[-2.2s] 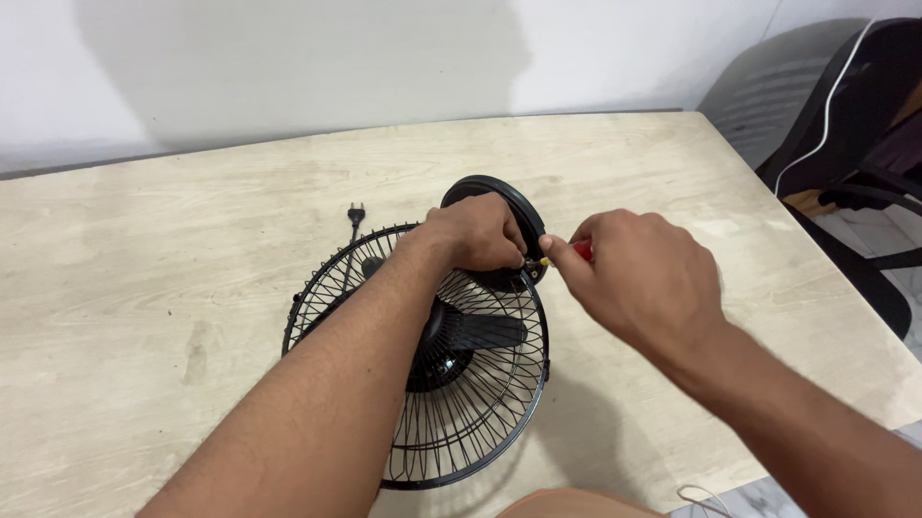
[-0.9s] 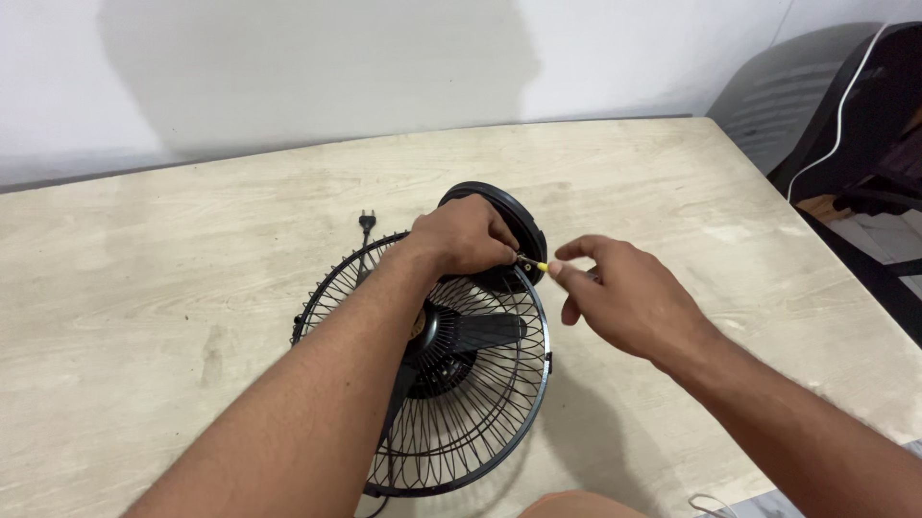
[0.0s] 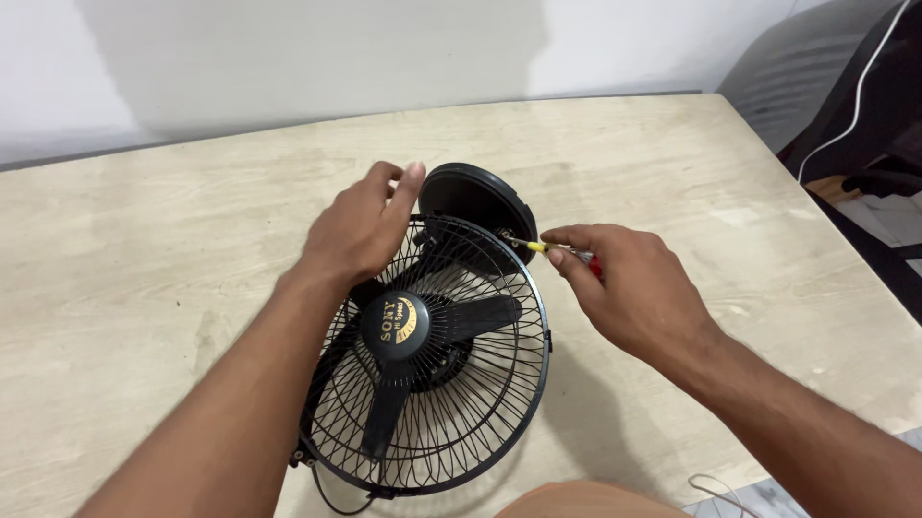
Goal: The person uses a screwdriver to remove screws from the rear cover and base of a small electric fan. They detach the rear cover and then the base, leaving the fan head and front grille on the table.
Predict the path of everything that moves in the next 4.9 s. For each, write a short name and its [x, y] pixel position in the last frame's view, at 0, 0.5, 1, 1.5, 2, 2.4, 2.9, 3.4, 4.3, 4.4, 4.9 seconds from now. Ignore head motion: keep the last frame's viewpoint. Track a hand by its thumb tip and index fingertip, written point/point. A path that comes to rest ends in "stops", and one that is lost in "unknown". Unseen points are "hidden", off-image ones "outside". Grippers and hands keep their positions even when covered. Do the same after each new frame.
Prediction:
yellow screwdriver with red cap: [553, 250] [551, 259] [575, 245] [536, 234] [518, 225] [544, 223] [533, 218] [544, 215] [525, 217] [522, 214] [544, 207]
left hand: [407, 181]/[392, 188] [337, 254]/[314, 259] [386, 252]/[351, 229] [385, 255]/[349, 230] [382, 254]/[344, 230] [376, 250]/[346, 234] [449, 199]/[459, 198] [452, 217]/[481, 211] [409, 226]/[376, 227] [411, 227]/[376, 229] [473, 230]/[476, 213]
right hand: [548, 254]/[547, 241] [544, 261]/[542, 248] [568, 247]/[568, 232] [544, 243]/[536, 229] [527, 234]/[530, 222] [559, 211]/[538, 218] [535, 232]/[534, 211] [548, 206]/[552, 214] [526, 227]/[538, 219] [538, 217]/[545, 220] [547, 208]/[554, 230]

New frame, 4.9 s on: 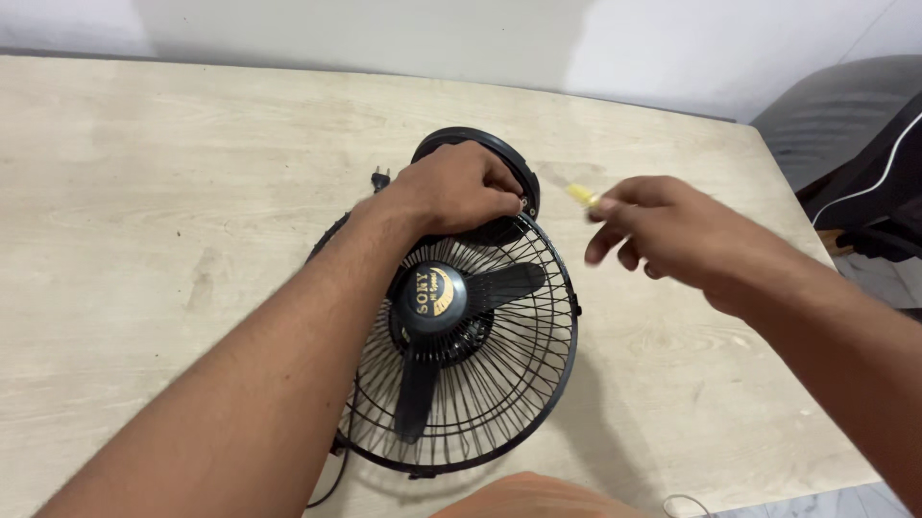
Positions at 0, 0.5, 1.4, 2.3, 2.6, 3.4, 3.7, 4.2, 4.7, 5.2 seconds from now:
yellow screwdriver with red cap: [588, 199] [575, 212] [572, 229] [572, 228] [572, 235] [565, 217] [571, 221] [546, 217] [562, 237] [540, 221]
left hand: [511, 209]/[514, 193] [503, 210]/[506, 199] [507, 206]/[507, 201] [509, 207]/[510, 202] [507, 207]/[511, 200] [512, 208]/[514, 200] [510, 208]/[516, 197] [511, 210]/[517, 202] [507, 215]/[511, 207] [513, 216]/[516, 212]
right hand: [592, 199]/[591, 224] [531, 211]/[534, 227] [574, 232]/[571, 217] [570, 238]/[567, 220] [566, 245]/[564, 219] [577, 222]/[579, 222] [575, 237]/[570, 229] [555, 226]/[548, 219] [573, 223]/[558, 230] [570, 242]/[550, 232]

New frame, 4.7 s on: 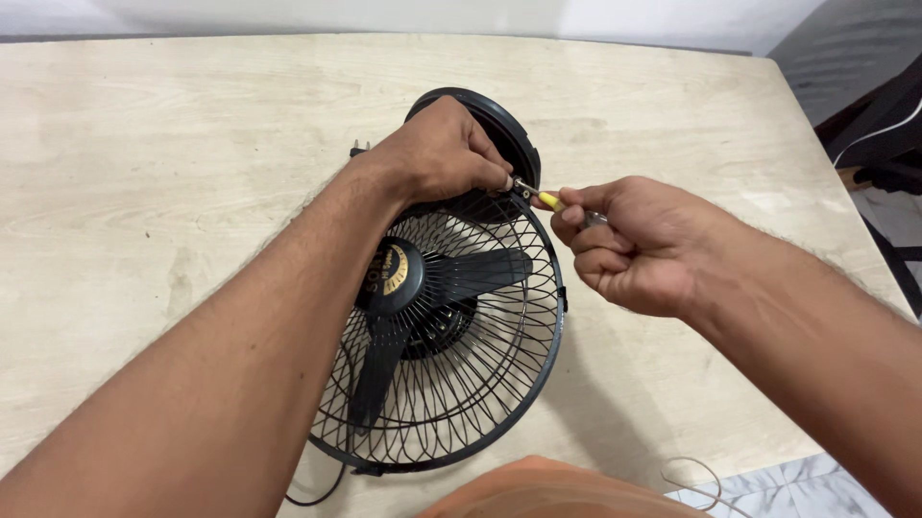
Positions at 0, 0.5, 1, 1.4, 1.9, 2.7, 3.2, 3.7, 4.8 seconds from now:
yellow screwdriver with red cap: [562, 207] [537, 192] [536, 195] [552, 204] [566, 215] [538, 196] [569, 209] [548, 199] [566, 201]
right hand: [573, 192]/[557, 200] [570, 213]/[549, 202] [545, 204]/[540, 203] [558, 199]/[536, 209] [574, 225]/[556, 205] [565, 215]/[549, 205] [569, 192]/[552, 203] [562, 206]/[555, 203] [573, 190]/[550, 199]

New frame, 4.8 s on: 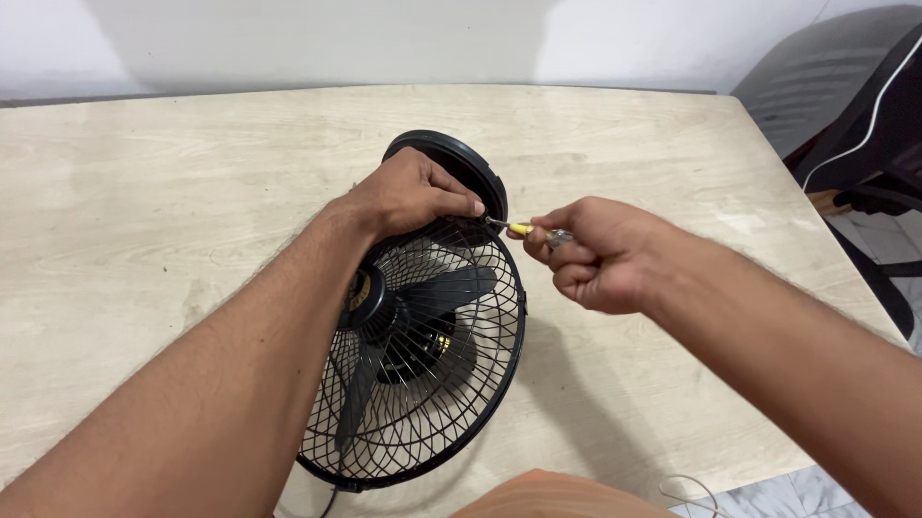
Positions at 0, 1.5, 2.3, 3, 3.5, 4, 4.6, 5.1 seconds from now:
small black electric fan: [408, 314] [407, 314] [413, 323] [408, 326] [408, 330] [409, 330] stops
yellow screwdriver with red cap: [533, 232] [528, 217] [528, 230] [528, 239] [512, 241] [528, 246] [518, 238] [520, 256]
left hand: [479, 212]/[476, 208] [430, 185]/[440, 178] [461, 198]/[453, 204] [461, 214]/[469, 210] [460, 225]/[469, 218] [460, 228]/[468, 220] stops
right hand: [538, 222]/[518, 230] [534, 230]/[510, 207] [535, 238]/[514, 228] [526, 242]/[516, 233] [525, 248]/[509, 240] [538, 250]/[523, 243] [533, 248]/[516, 240] [535, 268]/[516, 258]

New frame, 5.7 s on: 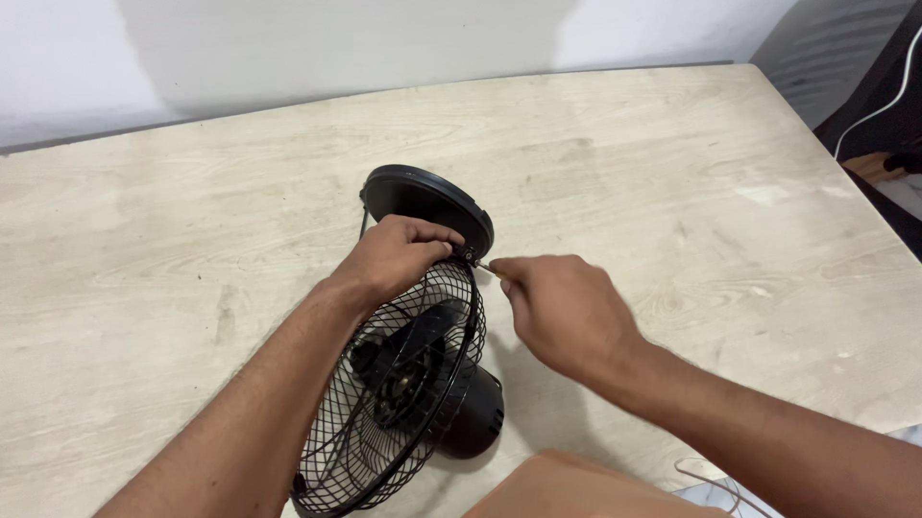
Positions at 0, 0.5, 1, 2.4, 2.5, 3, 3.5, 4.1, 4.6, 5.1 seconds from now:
small black electric fan: [408, 353] [407, 352] [409, 351] [406, 355] [401, 364] [402, 309] [382, 308] [346, 298] [317, 304] [380, 297]
yellow screwdriver with red cap: [493, 269] [512, 285] [493, 272] [548, 286] [558, 230] [558, 246] [522, 297] [533, 312] [562, 343] [568, 327]
left hand: [443, 250]/[459, 246] [445, 254]/[466, 250] [447, 250]/[464, 239] [473, 256]/[468, 235] [493, 279]/[447, 239] [394, 392]/[443, 310] [361, 385]/[362, 314] [494, 320]/[479, 320] [494, 332]/[478, 330] [435, 329]/[430, 320]
right hand: [503, 276]/[488, 260] [524, 282]/[499, 282] [516, 292]/[503, 280] [537, 287]/[532, 291] [525, 253]/[527, 243] [526, 273]/[528, 261] [499, 314]/[500, 311] [510, 315]/[509, 320] [542, 335]/[533, 323] [555, 301]/[537, 301]

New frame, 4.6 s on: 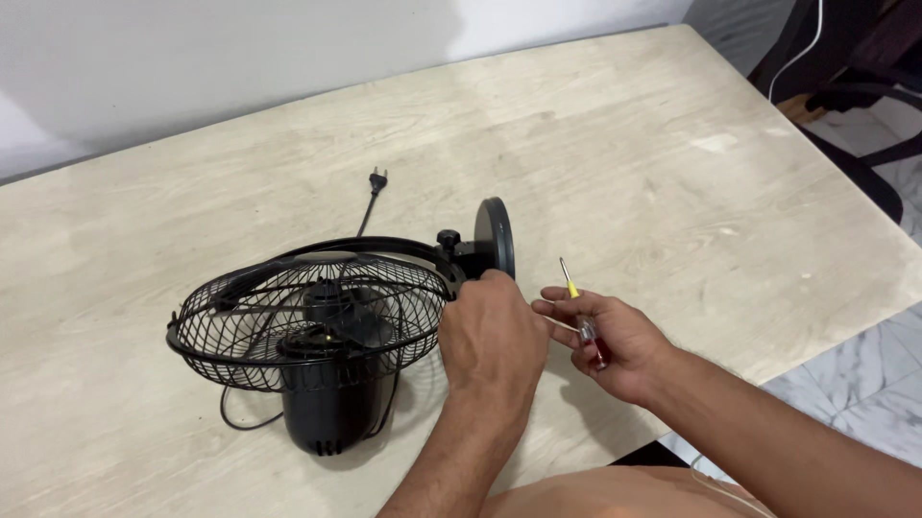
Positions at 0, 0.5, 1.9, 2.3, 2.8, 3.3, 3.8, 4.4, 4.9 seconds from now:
small black electric fan: [346, 317] [411, 295] [530, 340] [541, 341] [537, 349] [530, 350] stops
yellow screwdriver with red cap: [579, 309] [583, 292] [644, 159] [610, 223] [557, 216] [588, 211] [581, 224] [567, 228] [623, 254]
left hand: [520, 309]/[504, 310] [481, 309]/[468, 305] [468, 225]/[474, 215] [478, 229]/[478, 216] [498, 224]/[483, 230] [497, 225]/[484, 224] [496, 226]/[478, 213] [489, 239]/[473, 229] [493, 230]/[471, 222]
right hand: [561, 305]/[547, 297] [567, 270]/[549, 274] [627, 187]/[604, 171] [604, 257]/[578, 225] [615, 246]/[578, 219] [580, 243]/[564, 219] [571, 222]/[556, 240] [571, 234]/[540, 232] [611, 274]/[567, 256]

